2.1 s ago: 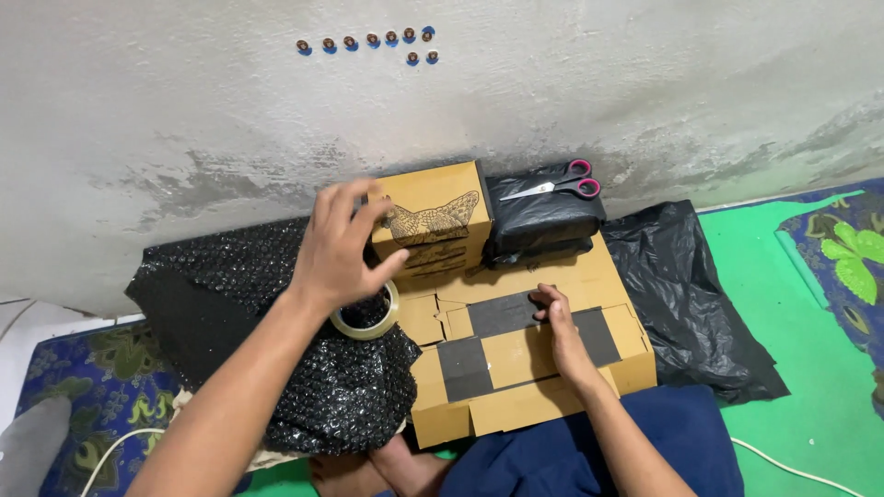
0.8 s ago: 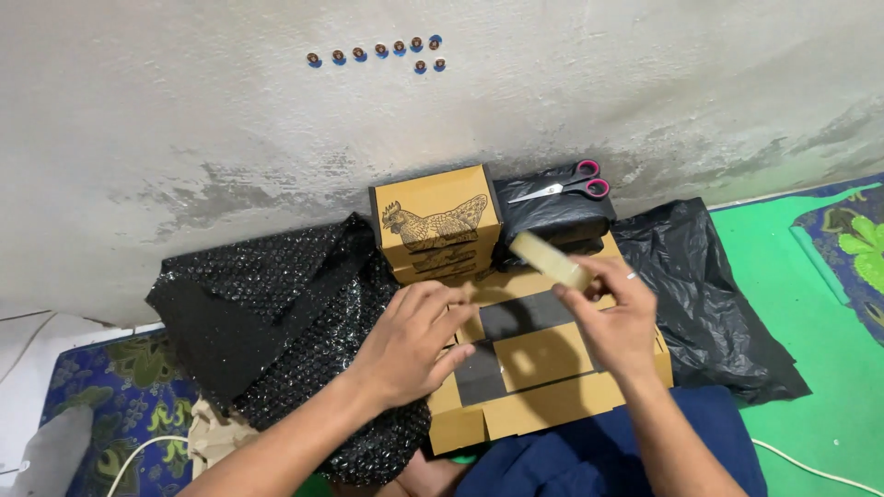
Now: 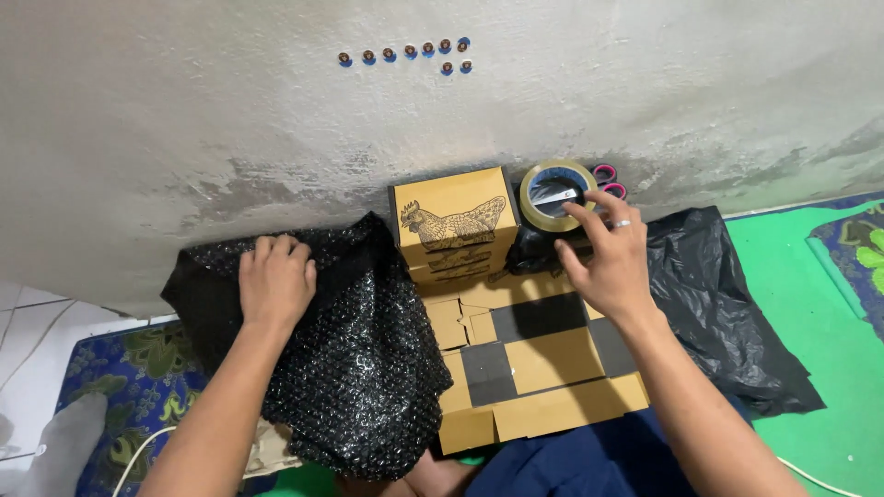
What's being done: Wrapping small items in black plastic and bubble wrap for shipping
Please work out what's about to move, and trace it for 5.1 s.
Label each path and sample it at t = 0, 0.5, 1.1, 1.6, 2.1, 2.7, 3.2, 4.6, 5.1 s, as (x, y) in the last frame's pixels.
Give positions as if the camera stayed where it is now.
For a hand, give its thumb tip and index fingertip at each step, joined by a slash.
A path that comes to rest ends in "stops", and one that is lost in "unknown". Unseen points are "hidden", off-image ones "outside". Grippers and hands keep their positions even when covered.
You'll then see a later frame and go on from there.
black bubble wrap sheet: (238, 287) (270, 291) (625, 340) (574, 358) (550, 365) (546, 366) (541, 364) (535, 363) (536, 380)
pile of black bubble wrap sheets: (356, 359) (356, 359) (356, 359) (356, 359) (356, 359) (328, 331) (319, 333) stops
small cardboard box with chicken print: (453, 215) (453, 215) (453, 215) (453, 215) (453, 215) (453, 215) (453, 215) (448, 231) (531, 352)
left hand: (309, 265)/(304, 254) (297, 248)/(294, 248) (539, 327)/(548, 313) (453, 331)/(462, 329) (484, 391)/(486, 350) (399, 332)/(397, 288) (474, 404)/(486, 360) (464, 402)/(485, 369) (466, 406)/(482, 372)
right hand: (560, 242)/(565, 206) (555, 344)/(563, 322) (587, 332)/(592, 308) (563, 459)/(558, 432) (535, 384)/(543, 341) (534, 379)/(536, 334) (535, 373)/(538, 331) (478, 250)/(435, 189) (525, 376)/(547, 309)

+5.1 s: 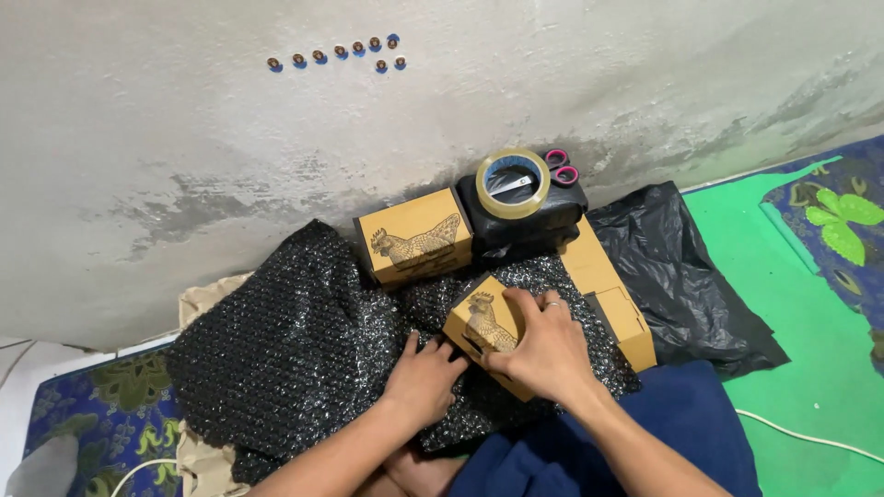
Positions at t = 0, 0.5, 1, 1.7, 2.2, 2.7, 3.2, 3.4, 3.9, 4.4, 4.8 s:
left hand: (444, 397)/(456, 361) (444, 396)/(460, 353) (444, 400)/(457, 358) (438, 400)/(455, 359) (449, 362)/(451, 341) (510, 374)/(487, 296) (491, 402)/(473, 288) (461, 397)/(463, 290) (460, 398)/(448, 292) (467, 398)/(448, 303) (467, 396)/(449, 305)
right hand: (493, 359)/(509, 291) (476, 354)/(518, 284) (478, 340)/(521, 282) (473, 344)/(517, 286) (471, 349)/(518, 290) (532, 320)/(541, 303) (469, 362)/(522, 300) (477, 379)/(513, 307) (479, 384)/(512, 309) (479, 374)/(517, 309) (478, 376)/(517, 309)

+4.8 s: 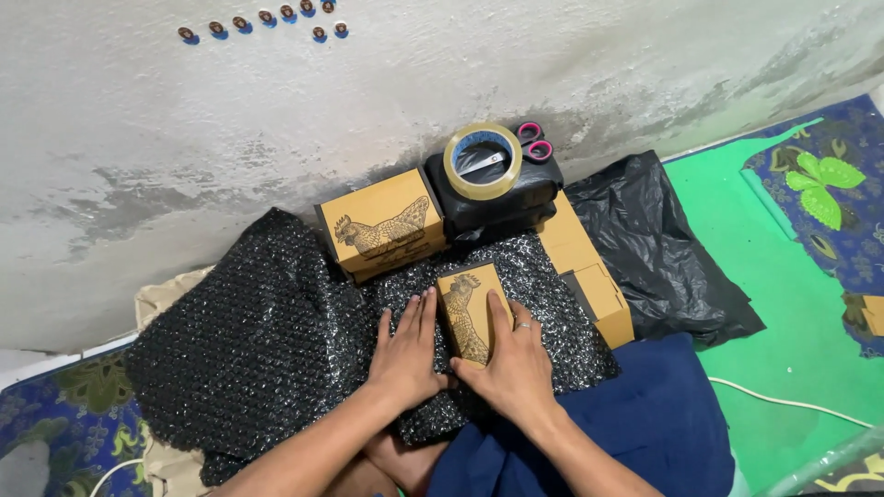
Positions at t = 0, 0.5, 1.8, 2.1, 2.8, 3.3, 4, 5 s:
black bubble wrap sheet: (488, 356) (489, 363) (468, 352) (469, 350) (461, 350) (468, 349) (472, 350) (454, 355)
left hand: (449, 384)/(428, 292) (463, 379)/(486, 311) (479, 390)/(488, 312) (481, 392)/(492, 314) (479, 392)/(488, 312) (484, 397)/(470, 302) (480, 395)/(469, 287) (406, 342)/(388, 308)
right hand: (457, 365)/(496, 294) (546, 310)/(578, 277) (506, 388)/(503, 395) (481, 268)/(481, 250) (499, 280)/(483, 261) (496, 321)/(477, 292) (485, 329)/(470, 293) (486, 329)/(472, 294)

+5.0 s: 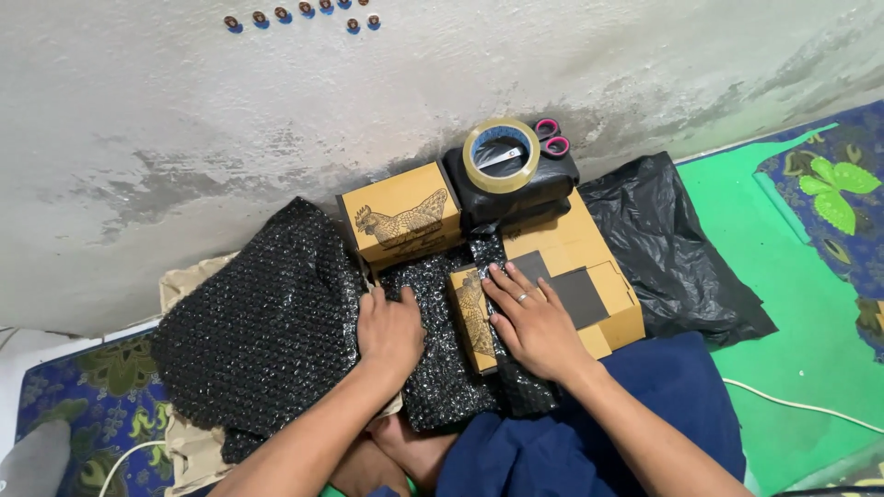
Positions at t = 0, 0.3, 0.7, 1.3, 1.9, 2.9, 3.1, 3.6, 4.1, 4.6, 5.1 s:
black bubble wrap sheet: (467, 338) (467, 336) (466, 338) (468, 340) (488, 331) (492, 327) (490, 327) (493, 326) (492, 326) (494, 317) (496, 318)
left hand: (416, 331)/(398, 298) (402, 327)/(394, 314) (401, 328)/(406, 304) (417, 318)/(425, 304) (449, 315)/(449, 304) (509, 351)/(475, 280) (513, 357)/(481, 278) (514, 354)/(488, 273) (514, 356)/(490, 278) (499, 348)/(489, 269) (504, 353)/(490, 270)
right hand: (495, 318)/(482, 284) (495, 317)/(482, 282) (495, 318)/(482, 283) (494, 318)/(481, 285) (493, 319)/(479, 284) (499, 320)/(483, 283) (499, 319)/(494, 271) (501, 311)/(501, 268) (499, 318)/(503, 266) (510, 372)/(495, 360) (510, 389)/(485, 371)

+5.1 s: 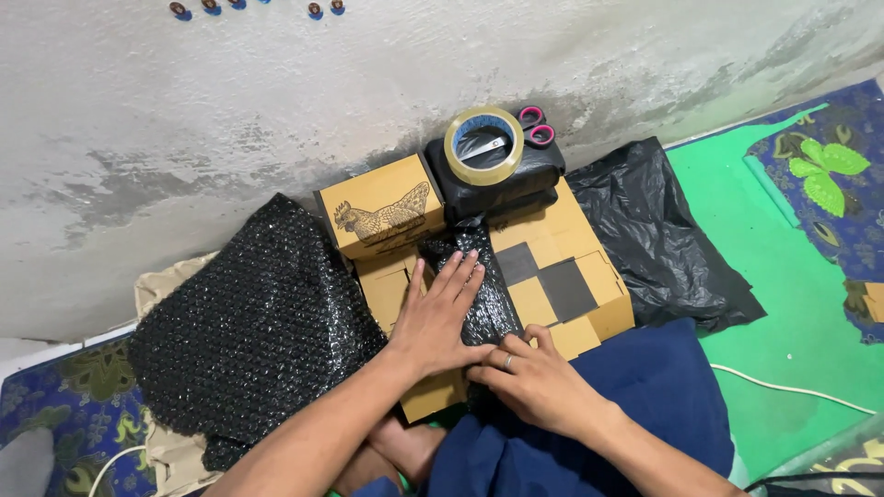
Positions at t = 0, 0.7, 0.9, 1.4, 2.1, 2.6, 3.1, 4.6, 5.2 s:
left hand: (493, 349)/(477, 266) (501, 357)/(478, 278) (501, 356)/(476, 284) (492, 355)/(474, 285) (498, 354)/(478, 272) (503, 353)/(482, 272) (496, 352)/(483, 272) (437, 257)/(428, 260) (478, 338)/(469, 296)
right hand: (497, 388)/(471, 370) (478, 291)/(471, 283) (440, 280)/(443, 271) (447, 272)/(442, 254) (489, 302)/(482, 274) (494, 323)/(484, 288) (486, 329)/(485, 289) (469, 311)/(496, 256) (468, 310)/(496, 255)

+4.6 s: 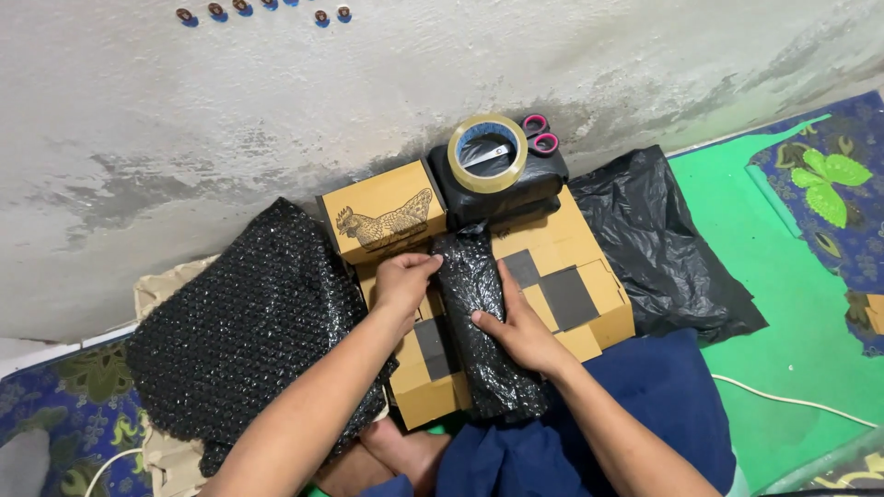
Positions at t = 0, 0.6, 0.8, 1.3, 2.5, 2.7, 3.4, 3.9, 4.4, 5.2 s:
clear packing tape roll: (486, 153) (486, 153) (486, 153) (486, 153) (486, 153) (486, 153) (486, 153) (488, 148) (491, 175) (452, 216)
left hand: (438, 260)/(430, 264) (479, 343)/(471, 300) (489, 353)/(473, 300) (489, 361)/(474, 297) (479, 303)/(481, 300) (480, 303)/(480, 300) (486, 294)/(485, 293) (453, 188)/(472, 165) (517, 217)/(497, 199) (477, 260)/(473, 220)
right hand: (471, 316)/(498, 260) (470, 314)/(498, 260) (469, 315)/(499, 260) (473, 315)/(502, 259) (471, 315)/(504, 258) (474, 314)/(506, 261) (524, 273)/(532, 249) (507, 198)/(519, 173) (521, 211)/(537, 179) (503, 223)/(500, 231)

